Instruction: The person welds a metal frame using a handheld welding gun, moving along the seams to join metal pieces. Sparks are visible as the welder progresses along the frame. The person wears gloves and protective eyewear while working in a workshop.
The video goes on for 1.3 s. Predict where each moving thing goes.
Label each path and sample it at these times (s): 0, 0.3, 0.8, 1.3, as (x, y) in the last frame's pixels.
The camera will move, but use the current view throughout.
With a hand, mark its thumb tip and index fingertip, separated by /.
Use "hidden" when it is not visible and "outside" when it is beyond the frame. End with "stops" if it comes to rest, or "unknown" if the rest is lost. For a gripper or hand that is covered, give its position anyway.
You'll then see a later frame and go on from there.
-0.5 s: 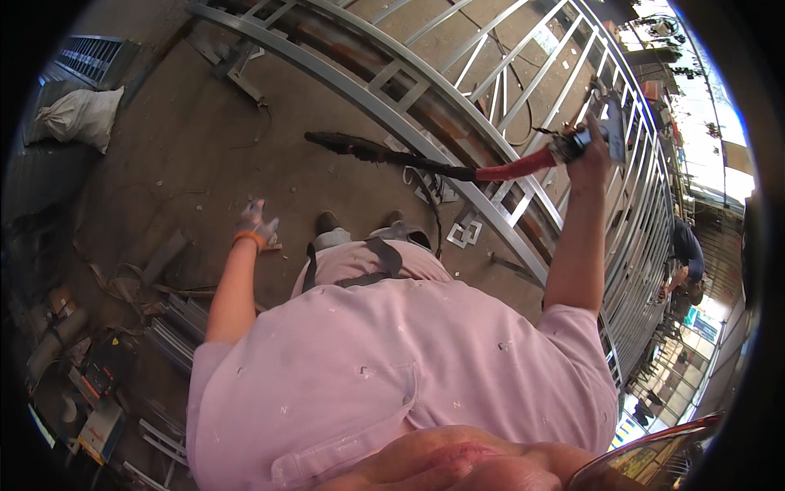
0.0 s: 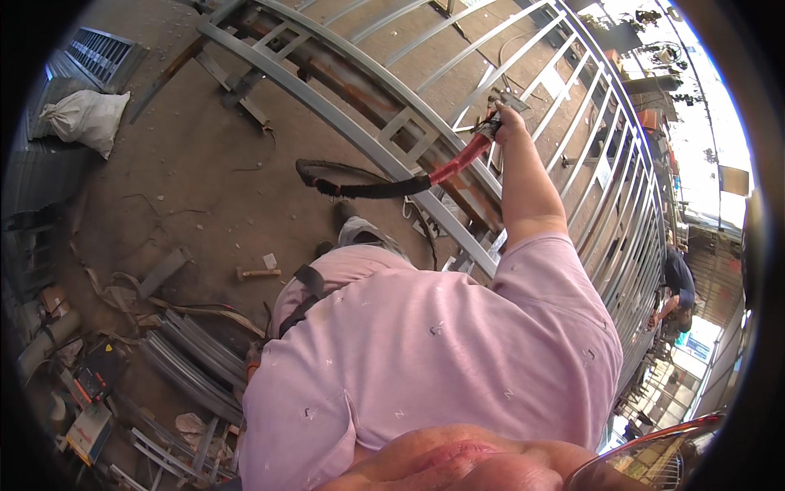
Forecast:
welding gun with red and black cable: (491, 126) (457, 137) (476, 134) hidden
left hand: (273, 348)/(260, 341) (269, 336)/(255, 331) (270, 320)/(261, 319) (226, 305)/(226, 307)
right hand: (489, 101)/(488, 104) (456, 111)/(454, 114) (479, 112)/(467, 115) (505, 79)/(506, 84)

